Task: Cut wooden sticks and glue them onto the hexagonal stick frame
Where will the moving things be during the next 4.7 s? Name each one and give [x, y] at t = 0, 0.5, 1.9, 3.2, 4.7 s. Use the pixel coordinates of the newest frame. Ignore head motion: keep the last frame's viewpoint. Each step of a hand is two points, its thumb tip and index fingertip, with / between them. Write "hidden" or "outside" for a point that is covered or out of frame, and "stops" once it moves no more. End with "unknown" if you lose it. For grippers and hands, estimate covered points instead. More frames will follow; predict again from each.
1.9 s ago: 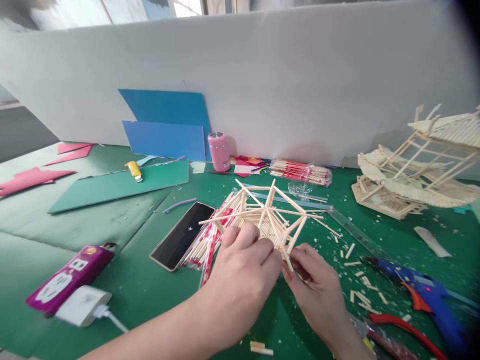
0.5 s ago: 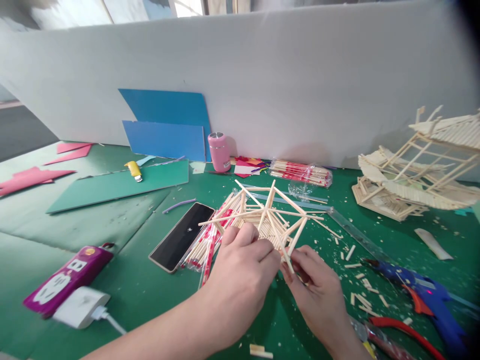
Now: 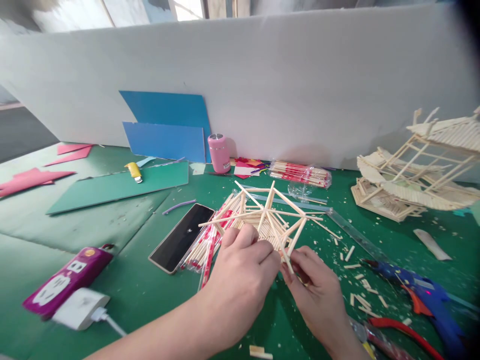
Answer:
left hand: [277, 262]/[273, 276] [278, 262]/[271, 278] [282, 261]/[277, 278] [279, 263]/[276, 278] [283, 261]/[285, 260]

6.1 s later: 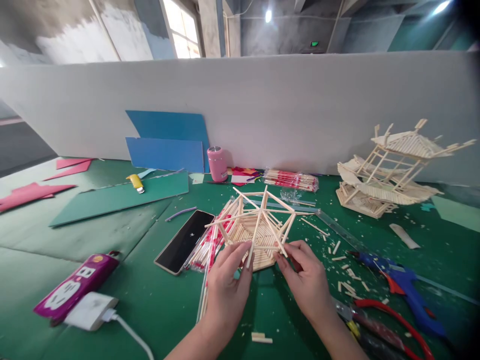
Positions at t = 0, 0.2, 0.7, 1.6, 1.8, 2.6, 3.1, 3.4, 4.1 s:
short wooden stick: hidden hidden [293, 272] [284, 261] [291, 255] [268, 272] [276, 255] [275, 243] [270, 258]
left hand: [245, 258]/[253, 246] [246, 255]/[251, 245] [221, 291]/[223, 307] [263, 314]/[269, 318] [266, 313]/[275, 321] [269, 275]/[272, 278] [271, 270]/[275, 271] [246, 285]/[251, 291] [254, 269]/[251, 239]
right hand: [279, 255]/[274, 249] [277, 256]/[273, 250] [323, 300]/[329, 311] [297, 263]/[291, 272] [298, 262]/[295, 270] [288, 278]/[282, 278] [291, 261]/[288, 264] [291, 252]/[290, 250] [290, 269]/[287, 271]

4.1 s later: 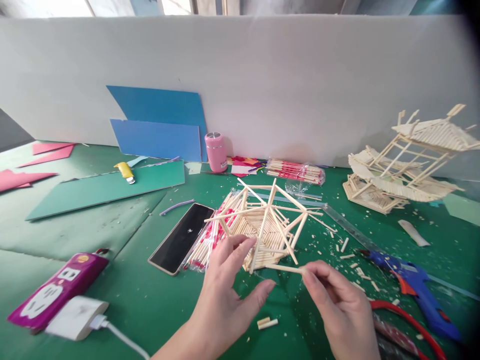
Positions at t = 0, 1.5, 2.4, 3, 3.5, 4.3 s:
short wooden stick: [285, 268] [277, 251] [278, 252] [278, 252] [279, 252] [291, 251]
left hand: [263, 277]/[260, 243] [260, 260]/[264, 247] [260, 253]/[270, 247] [262, 251]/[272, 249] [263, 250]/[275, 252] [283, 248]/[281, 261]
right hand: [305, 278]/[302, 280] [301, 258]/[297, 257] [302, 258]/[297, 262] [301, 257]/[298, 264] [300, 257]/[299, 267] [300, 257]/[296, 263]

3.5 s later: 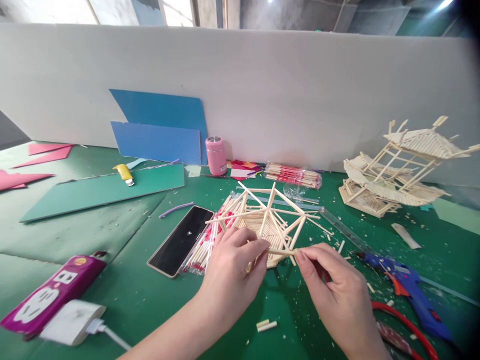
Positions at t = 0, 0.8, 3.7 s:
short wooden stick: [280, 252] [289, 251] [312, 300]
red-handled scissors: [377, 306] [377, 306] [366, 350]
left hand: [263, 251]/[275, 253] [283, 249]/[281, 262] [318, 301]/[312, 315]
right hand: [299, 258]/[298, 267] [299, 257]/[295, 263] [366, 340]/[360, 359]

